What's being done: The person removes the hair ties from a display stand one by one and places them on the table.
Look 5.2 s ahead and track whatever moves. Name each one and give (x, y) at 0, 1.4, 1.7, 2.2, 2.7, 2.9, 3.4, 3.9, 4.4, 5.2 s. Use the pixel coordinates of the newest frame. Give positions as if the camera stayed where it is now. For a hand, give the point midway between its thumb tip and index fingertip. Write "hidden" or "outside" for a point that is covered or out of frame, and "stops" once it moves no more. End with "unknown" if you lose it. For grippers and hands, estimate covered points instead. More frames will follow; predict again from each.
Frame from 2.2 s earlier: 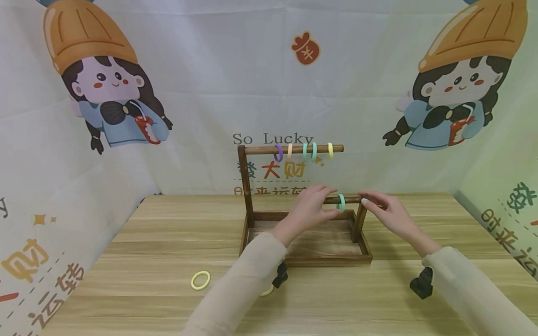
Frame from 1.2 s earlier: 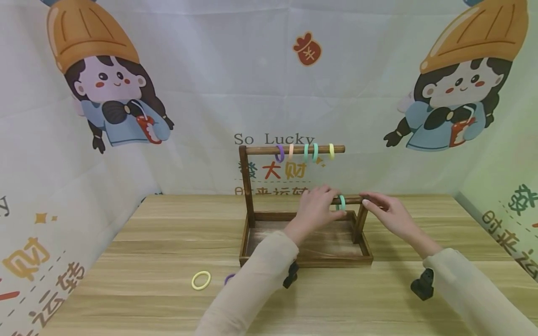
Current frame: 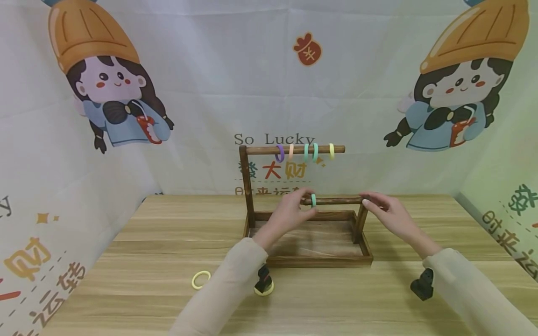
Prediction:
mint green hair tie: (314, 201) (292, 218) (293, 224) (295, 238) (298, 252) (299, 261) (299, 276) (298, 285) stops
left hand: (307, 200) (289, 215) (289, 220) (293, 233) (296, 249) (296, 255) (295, 271) (293, 278) (294, 277) (261, 234)

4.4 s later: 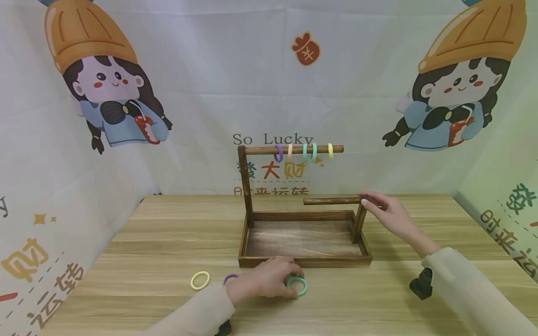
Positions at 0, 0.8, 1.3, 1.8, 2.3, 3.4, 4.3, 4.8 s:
yellow hair tie: (330, 150) (330, 150) (330, 150) (330, 150) (330, 150) (330, 151) (345, 147) (361, 148)
left hand: (293, 277) (260, 234) (246, 239) stops

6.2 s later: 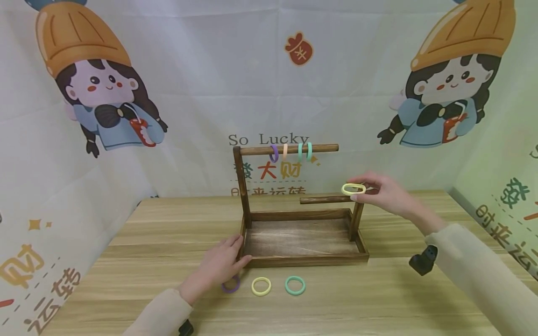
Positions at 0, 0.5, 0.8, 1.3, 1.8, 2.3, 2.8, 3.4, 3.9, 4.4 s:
yellow hair tie: (353, 189) (346, 215) (340, 230) (334, 252) (330, 270) (328, 288) stops
right hand: (337, 189) (331, 214) (325, 228) (319, 247) (316, 264) (314, 273) (315, 253) (323, 188) (319, 155) (304, 145)

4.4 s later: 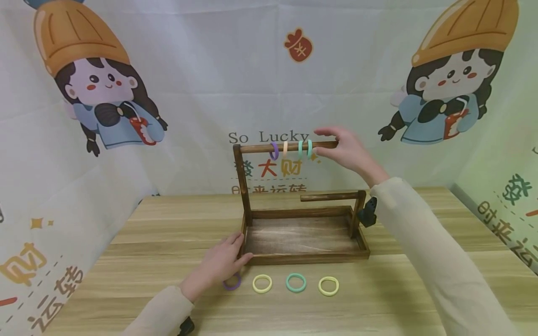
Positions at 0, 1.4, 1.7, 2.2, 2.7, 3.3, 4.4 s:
mint green hair tie: (309, 147) (318, 148) (326, 146) (334, 146) (345, 146) (351, 153) (346, 186)
right hand: (304, 143) (305, 150) (313, 149) (320, 148) (329, 148) (335, 155) (330, 182)

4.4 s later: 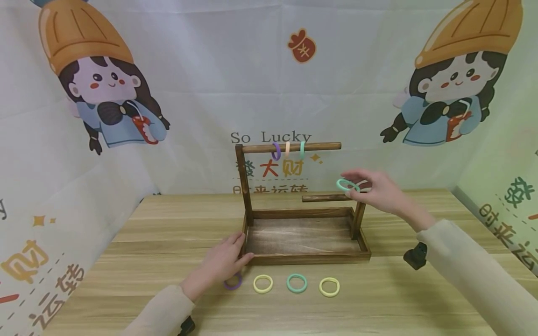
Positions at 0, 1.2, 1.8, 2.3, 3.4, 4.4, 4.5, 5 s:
mint green hair tie: (348, 187) (346, 241) (351, 269) (357, 281) stops
right hand: (332, 183) (330, 235) (335, 260) (339, 273) (342, 259) (351, 179) (349, 175) (340, 157)

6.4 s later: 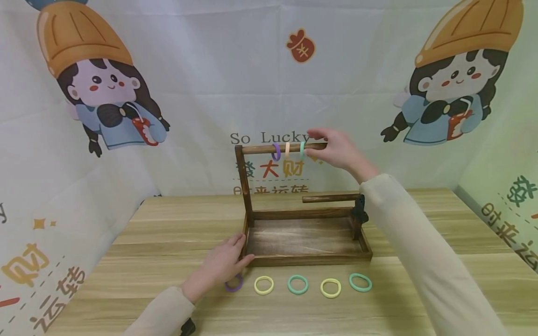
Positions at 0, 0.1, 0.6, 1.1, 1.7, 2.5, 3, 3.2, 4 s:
mint green hair tie: (302, 149) (302, 149) (302, 149) (303, 148) (321, 145) (343, 143) (352, 149) (355, 154) (370, 172)
right hand: (297, 144) (295, 146) (291, 150) (291, 151) (307, 148) (326, 147) (335, 150) (339, 153) (352, 170)

